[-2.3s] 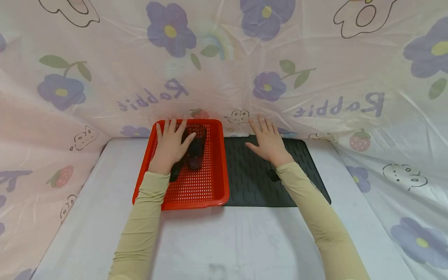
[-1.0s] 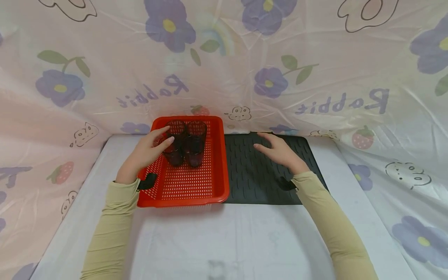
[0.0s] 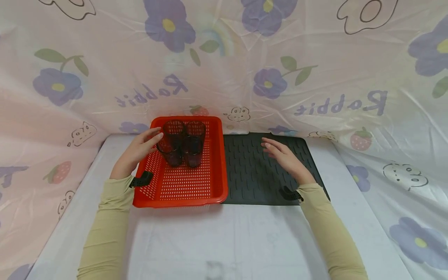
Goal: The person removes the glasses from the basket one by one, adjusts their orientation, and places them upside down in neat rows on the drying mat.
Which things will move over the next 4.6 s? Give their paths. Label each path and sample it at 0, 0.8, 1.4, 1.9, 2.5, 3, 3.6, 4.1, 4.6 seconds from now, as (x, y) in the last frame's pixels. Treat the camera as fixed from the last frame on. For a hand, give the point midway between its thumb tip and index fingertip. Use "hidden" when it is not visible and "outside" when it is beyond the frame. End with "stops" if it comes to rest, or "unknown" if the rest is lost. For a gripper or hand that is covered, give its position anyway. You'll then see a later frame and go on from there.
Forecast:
dark translucent drinking glass: (170, 152) (170, 152) (170, 151) (171, 150) (171, 151) (166, 155) (162, 151) (161, 145) (172, 143)
left hand: (162, 131) (170, 142) (170, 143) (171, 144) (171, 145) (167, 150) (161, 146) (156, 141) (167, 140)
right hand: (267, 141) (268, 144) (266, 142) (264, 142) (262, 143) (261, 143) (257, 141) stops

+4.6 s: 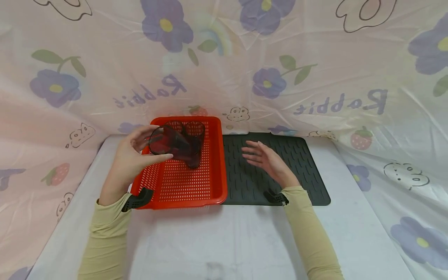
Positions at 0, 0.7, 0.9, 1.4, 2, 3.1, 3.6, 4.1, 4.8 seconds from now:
dark translucent drinking glass: (170, 145) (192, 141) (197, 140) (204, 138) (212, 138) (227, 138) (228, 138) (230, 137) (233, 135)
left hand: (165, 141) (183, 137) (187, 136) (195, 134) (201, 135) (216, 134) (216, 133) (216, 134) (212, 132)
right hand: (254, 142) (249, 141) (248, 141) (244, 138) (242, 136) (244, 135) (247, 135) (250, 133) (255, 130)

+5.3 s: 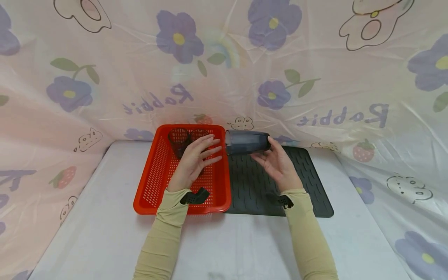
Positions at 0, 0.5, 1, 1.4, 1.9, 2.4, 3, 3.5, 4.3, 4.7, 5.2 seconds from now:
dark translucent drinking glass: (247, 142) (259, 143) (268, 151) (276, 157) (289, 164) (302, 168) (312, 168) (313, 166) (309, 162) stops
left hand: (214, 137) (202, 136) (190, 136) (183, 137) (174, 137) (172, 139) (179, 143) (180, 143) (185, 144) (187, 144) (192, 149)
right hand: (269, 136) (281, 137) (289, 141) (297, 148) (306, 154) (320, 157) (327, 158) (325, 156) (319, 152) stops

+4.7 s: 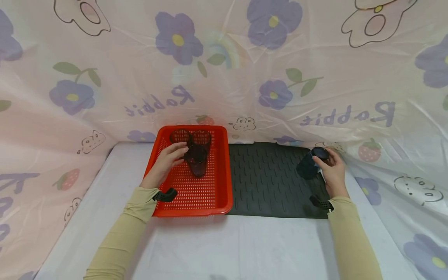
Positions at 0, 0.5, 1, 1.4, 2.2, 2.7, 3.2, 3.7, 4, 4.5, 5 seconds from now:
dark translucent drinking glass: (197, 161) (197, 161) (197, 161) (196, 162) (196, 164) (194, 165) (193, 166) (192, 165) (191, 162) (192, 155) (195, 150)
left hand: (188, 146) (193, 151) (196, 155) (197, 155) (196, 157) (196, 159) (194, 159) (192, 158) (192, 156) (192, 149) (192, 143)

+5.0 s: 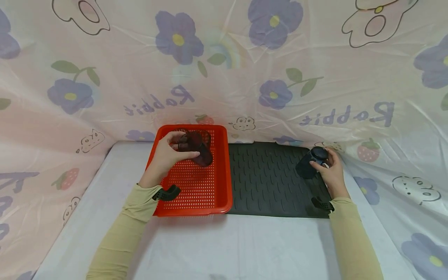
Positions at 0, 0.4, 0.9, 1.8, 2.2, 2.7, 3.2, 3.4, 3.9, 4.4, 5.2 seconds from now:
dark translucent drinking glass: (195, 150) (201, 146) (213, 145) (221, 144) (223, 145) (225, 145) (230, 144) (233, 144) (241, 147) (247, 151) (250, 156)
left hand: (192, 143) (197, 140) (207, 140) (213, 138) (215, 138) (215, 137) (220, 136) (222, 137) (230, 141) (236, 146) (241, 151)
right hand: (321, 153) (322, 154) (322, 153) (323, 154) (326, 153) (329, 142) (314, 144) (305, 147) (289, 151) (281, 152) (268, 157)

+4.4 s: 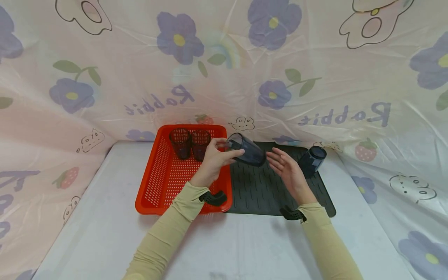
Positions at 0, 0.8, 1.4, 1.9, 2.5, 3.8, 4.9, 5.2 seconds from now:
dark translucent drinking glass: (246, 150) (249, 155) (248, 156) (252, 156) (258, 155) (266, 159) (283, 169) (285, 170)
left hand: (236, 145) (240, 150) (239, 149) (239, 149) (243, 153) (219, 150) (183, 143) (178, 140)
right hand: (280, 151) (268, 156) (264, 158) (268, 157) (277, 151) (286, 151) (300, 160) (302, 161)

